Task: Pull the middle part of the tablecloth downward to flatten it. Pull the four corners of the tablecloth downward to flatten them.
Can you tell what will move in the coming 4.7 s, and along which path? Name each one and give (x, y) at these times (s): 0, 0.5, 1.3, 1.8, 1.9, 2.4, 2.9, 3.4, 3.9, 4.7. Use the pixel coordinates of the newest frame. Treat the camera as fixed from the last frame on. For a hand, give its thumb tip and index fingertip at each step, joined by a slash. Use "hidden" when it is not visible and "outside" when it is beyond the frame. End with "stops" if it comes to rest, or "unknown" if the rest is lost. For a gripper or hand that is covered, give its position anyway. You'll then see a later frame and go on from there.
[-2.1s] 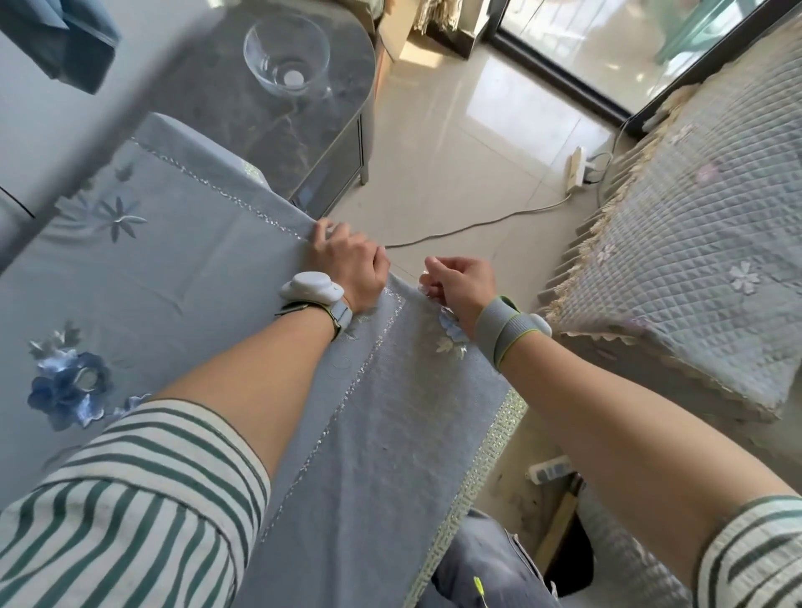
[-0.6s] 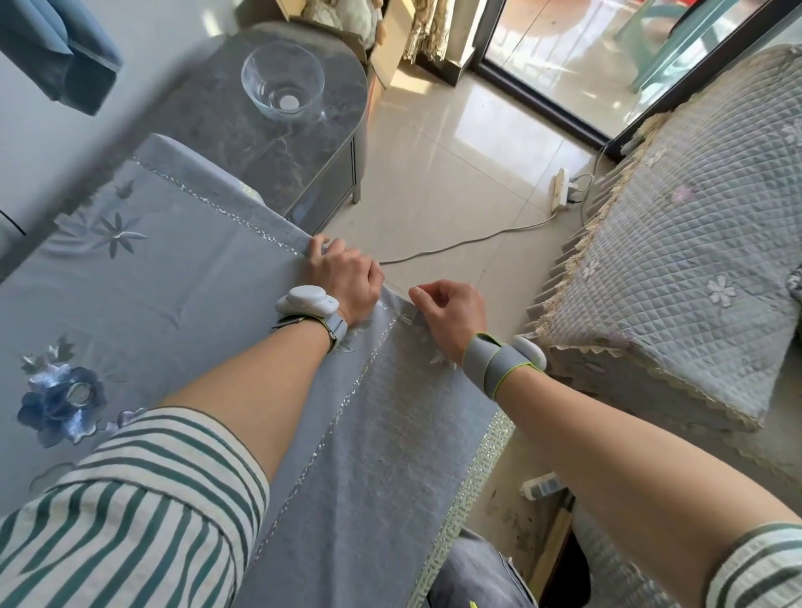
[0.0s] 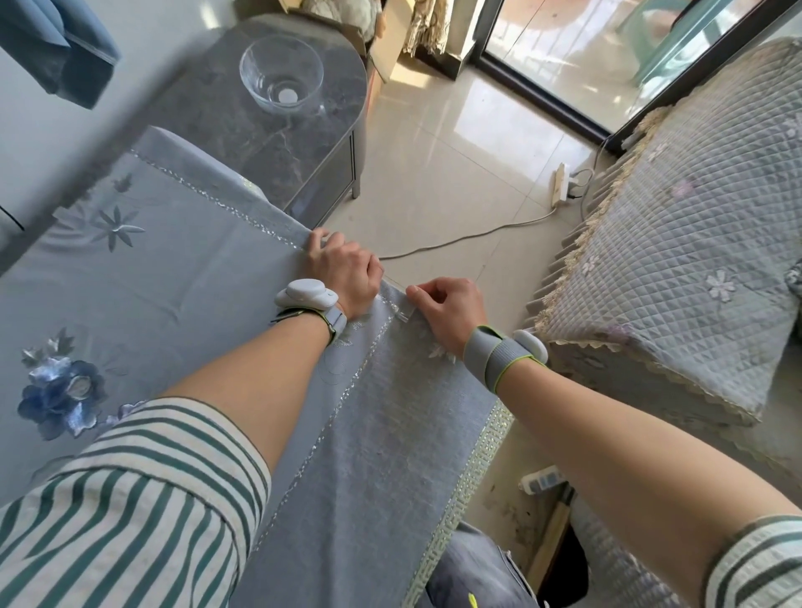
grey tablecloth with blue flowers: (213, 364) (214, 364) (55, 595) (55, 595) (55, 595) (55, 595) (55, 595) (55, 595) (55, 595) (110, 528)
clear plastic tablecloth clip: hidden hidden hidden hidden hidden hidden outside outside (513, 497) (482, 476)
left hand: (368, 254)/(357, 278) (370, 255)/(360, 276) (304, 278)/(311, 273) (54, 549)/(75, 535) outside outside outside outside (457, 599)/outside (422, 526)/(441, 536)
right hand: (411, 285)/(413, 295) (407, 290)/(410, 298) (393, 290)/(390, 269) (251, 460)/(245, 434) (221, 524)/(216, 496) outside outside outside (520, 510)/(521, 529) (488, 486)/(480, 497)

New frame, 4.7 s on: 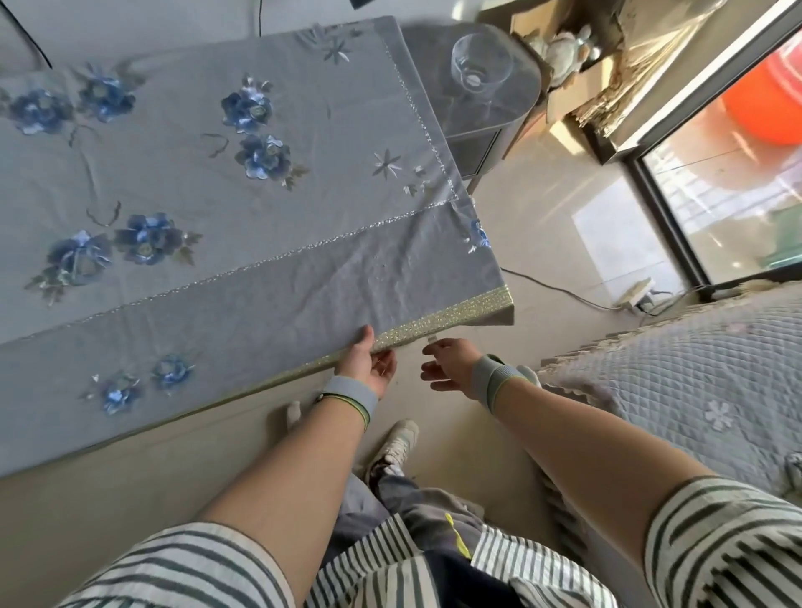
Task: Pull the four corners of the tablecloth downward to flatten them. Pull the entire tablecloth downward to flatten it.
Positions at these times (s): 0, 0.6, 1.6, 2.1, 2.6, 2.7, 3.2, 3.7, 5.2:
grey tablecloth with blue flowers: (188, 226) (189, 225) (188, 225) (190, 225) (186, 226) (185, 227) (182, 226) (162, 227) (20, 256)
clear plastic tablecloth clip: (434, 340) (429, 336) (427, 325) (424, 327) (425, 323) (423, 323) (422, 313) (419, 313) hidden
clear plastic tablecloth clip: (85, 261) (85, 261) (85, 261) (85, 261) (85, 261) (85, 261) (85, 261) (85, 261) (110, 266)
left hand: (376, 325)/(383, 342) (377, 322)/(387, 335) (377, 322)/(385, 334) (375, 323)/(385, 337) (375, 322)/(382, 335) (375, 322)/(382, 334) (376, 322)/(382, 337) (375, 333)/(380, 358) outside
right hand: (433, 348)/(422, 353) (433, 337)/(426, 350) (428, 324)/(424, 344) (429, 323)/(423, 343) (428, 320)/(427, 353) (429, 319)/(427, 349) (428, 313)/(426, 341) (426, 316)/(431, 337) (79, 281)/(97, 293)

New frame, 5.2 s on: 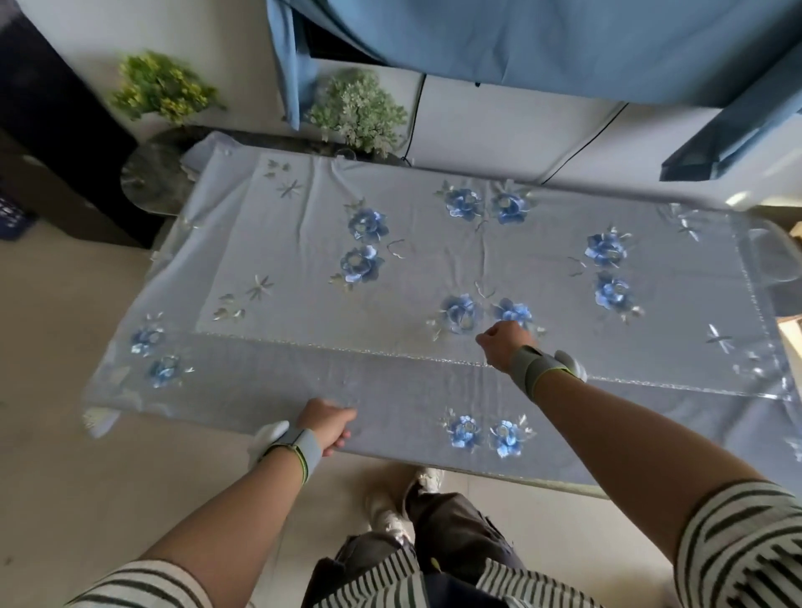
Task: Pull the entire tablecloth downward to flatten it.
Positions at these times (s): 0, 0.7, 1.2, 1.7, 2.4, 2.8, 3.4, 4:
clear plastic tablecloth clip: (477, 330) (425, 340) (375, 471) (363, 460) (364, 456) (366, 444) stops
left hand: (354, 412)/(348, 419) (324, 417)/(317, 444) (323, 410)/(324, 440) (321, 408)/(326, 433) stops
right hand: (481, 341)/(485, 354) (426, 350)/(432, 344) (370, 473)/(375, 484) (358, 469)/(358, 470) (367, 457)/(356, 469) (365, 447)/(355, 462) (367, 441)/(357, 469) (367, 439)/(356, 463)

